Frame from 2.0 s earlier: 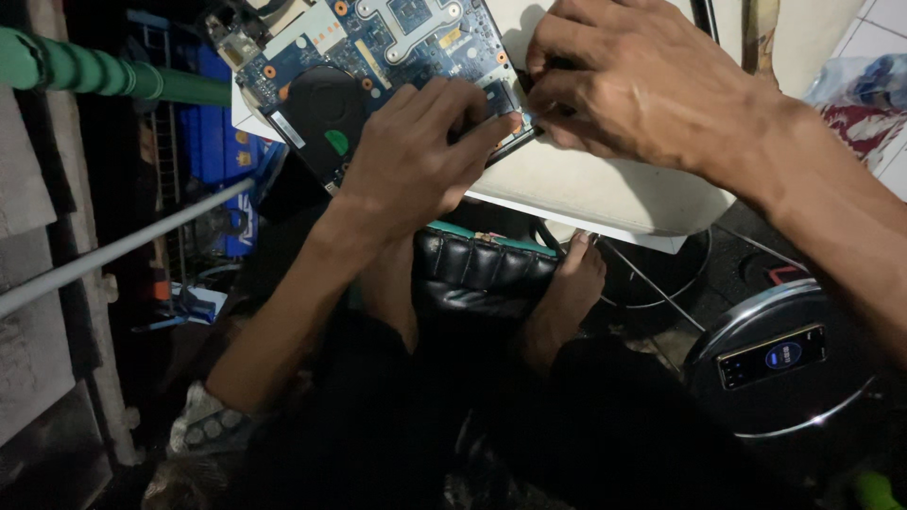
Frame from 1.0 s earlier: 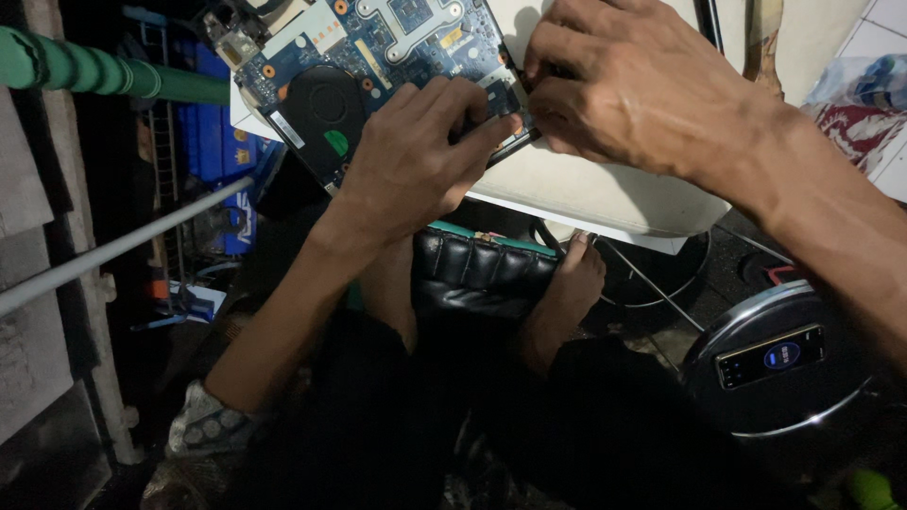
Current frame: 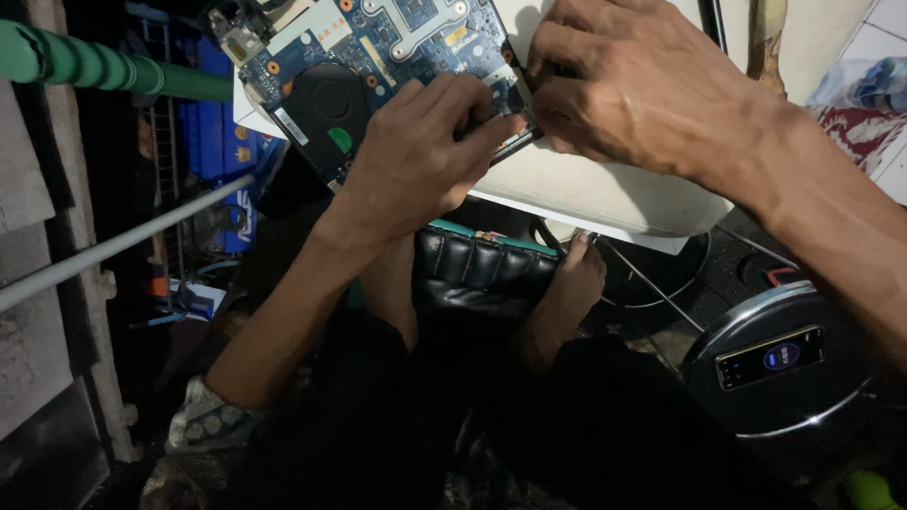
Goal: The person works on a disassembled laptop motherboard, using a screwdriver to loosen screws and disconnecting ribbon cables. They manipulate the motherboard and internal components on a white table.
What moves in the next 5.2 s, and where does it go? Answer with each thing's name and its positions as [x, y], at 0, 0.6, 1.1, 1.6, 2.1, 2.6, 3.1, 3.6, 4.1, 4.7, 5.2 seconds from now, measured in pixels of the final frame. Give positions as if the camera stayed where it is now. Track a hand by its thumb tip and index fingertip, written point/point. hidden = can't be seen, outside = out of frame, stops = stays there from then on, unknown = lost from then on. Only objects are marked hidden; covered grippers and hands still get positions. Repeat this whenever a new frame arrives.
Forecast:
blue laptop motherboard with fan: [390, 64] [385, 72] [384, 89] stops
left hand: [501, 131]/[515, 120] [381, 116]/[391, 89] [317, 178]/[297, 157] [317, 173]/[297, 153] [318, 175]/[298, 155] [430, 193]/[433, 182] [498, 157]/[509, 127] [499, 147]/[516, 121] [493, 142]/[522, 113] [450, 115]/[466, 86] [505, 145]/[516, 117]
right hand: [544, 130]/[558, 105] [543, 133]/[548, 106] [541, 124]/[549, 106] [539, 118]/[539, 97] [546, 123]/[545, 98] [526, 127]/[537, 109] [554, 118]/[539, 100] [546, 113]/[542, 98] [542, 114]/[543, 101] [586, 63]/[576, 30] [577, 73]/[561, 49]

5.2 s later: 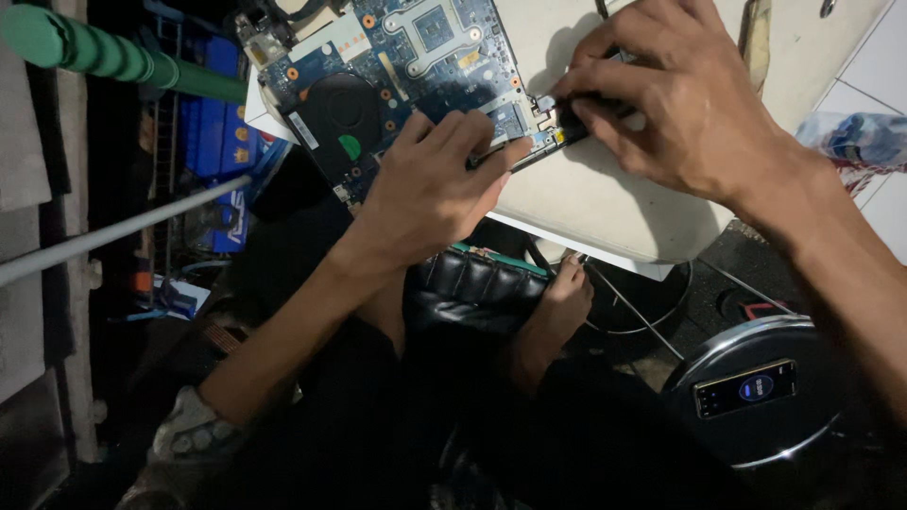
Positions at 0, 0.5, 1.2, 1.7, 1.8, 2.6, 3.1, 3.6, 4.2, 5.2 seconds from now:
white flat ribbon cable: [570, 96] [614, 69] [589, 85] outside [656, 7] [569, 112] [566, 114] [567, 115] [568, 113] [592, 82]
left hand: [508, 166]/[521, 141] [512, 142]/[527, 102] [529, 126]/[516, 99] [484, 85]/[484, 65] [482, 78]/[486, 69] [527, 48]/[510, 45] [542, 36]/[492, 51] [531, 69]/[511, 68] [530, 54]/[487, 65] [531, 87]/[522, 57]
right hand: [579, 105]/[566, 82] [570, 96]/[575, 26] [557, 127]/[567, 75] [610, 33]/[649, 1] [601, 40]/outside [540, 126]/[545, 103] [542, 129]/[544, 111] [541, 132]/[541, 117] [551, 127]/[540, 115] [573, 127]/[566, 68]

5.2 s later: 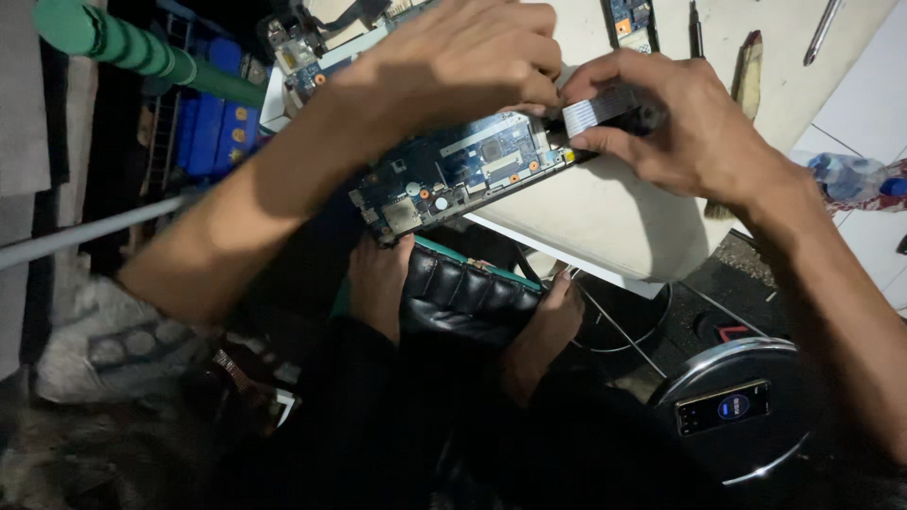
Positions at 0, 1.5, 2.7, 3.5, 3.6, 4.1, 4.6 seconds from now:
white flat ribbon cable: [598, 108] [577, 122] [573, 120] stops
left hand: [540, 109]/[532, 81] [505, 166]/[522, 130] [513, 165]/[523, 128] stops
right hand: [578, 148]/[574, 94] [562, 143]/[550, 118] [559, 137]/[560, 118] [554, 144]/[553, 117] [555, 152]/[551, 118] [549, 135]/[534, 121] [553, 144]/[528, 101]

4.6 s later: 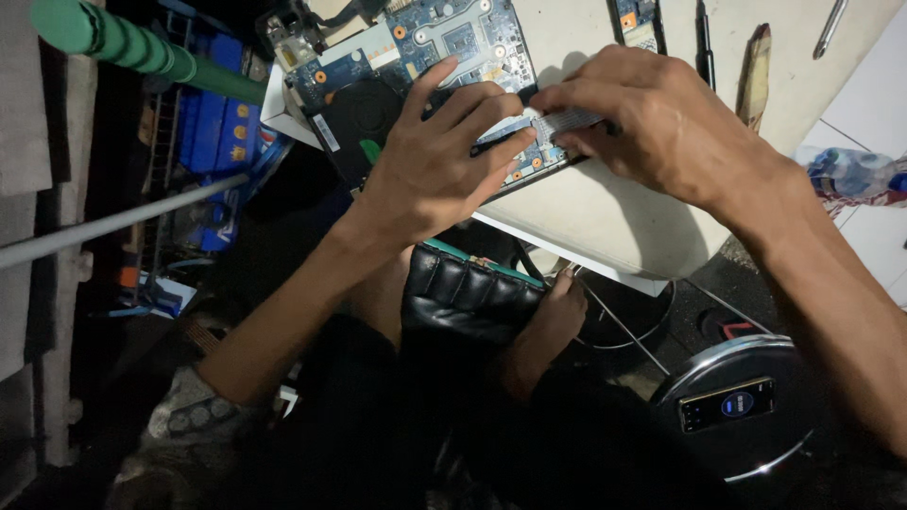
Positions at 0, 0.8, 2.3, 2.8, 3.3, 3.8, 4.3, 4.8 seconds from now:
white flat ribbon cable: [578, 119] [583, 116] [591, 111] [593, 107] [587, 112] stops
left hand: [520, 157]/[534, 125] [521, 158]/[531, 123] [518, 164]/[535, 101] [523, 160]/[538, 105] [400, 87]/[392, 66] [380, 111]/[386, 92] [311, 136]/[297, 118] [342, 166]/[316, 169]
right hand: [563, 141]/[538, 98] [560, 125]/[541, 99] [549, 149]/[559, 159] [555, 147]/[564, 154] [588, 137]/[588, 137] [545, 155]/[559, 152] [537, 146]/[554, 104] [426, 33]/outside

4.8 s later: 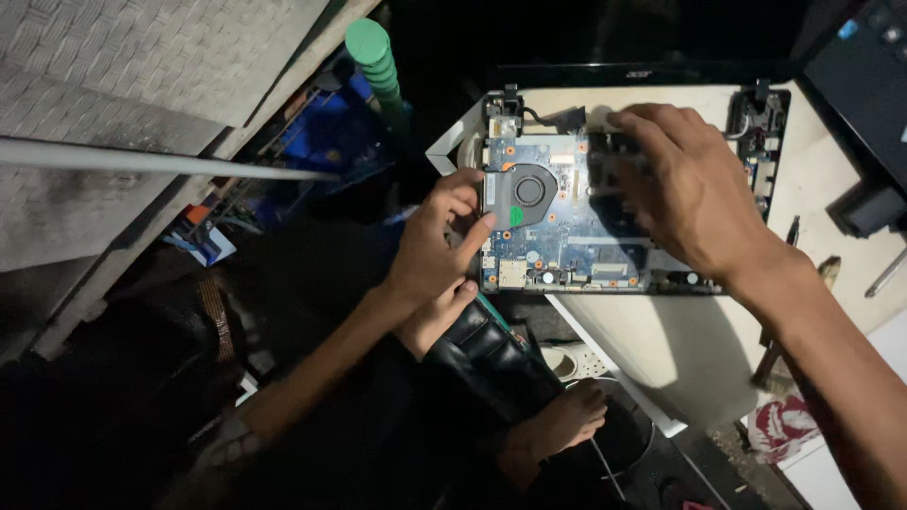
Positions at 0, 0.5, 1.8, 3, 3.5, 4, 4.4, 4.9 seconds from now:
thin black cable with plug: [699, 137] [699, 137] [699, 137] [699, 137] [699, 137] [699, 137] [674, 139] [673, 136]
left hand: [492, 221]/[471, 214] [473, 237]/[477, 186] [485, 217]/[473, 167] [481, 220]/[484, 184] [480, 208]/[483, 186] [636, 189]/[654, 129] stops
right hand: [618, 166]/[613, 112] [569, 120]/[558, 113] [658, 192]/[680, 168] [658, 203]/[665, 166] [687, 181]/[676, 171] [684, 183]/[674, 168] [695, 153]/[663, 114] [683, 131]/[685, 124]

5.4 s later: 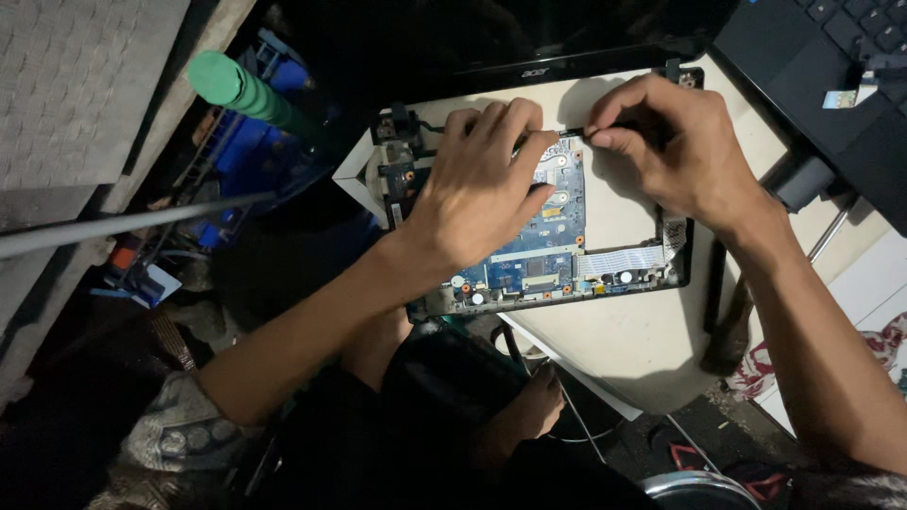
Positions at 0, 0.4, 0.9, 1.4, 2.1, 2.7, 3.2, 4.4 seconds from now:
right hand: [589, 140]/[599, 123] [578, 142]/[578, 125] [576, 143]/[578, 130] [590, 128]/[573, 128] [584, 129]/[578, 128] [584, 141]/[574, 131] [595, 137]/[595, 118] [583, 142]/[585, 133]

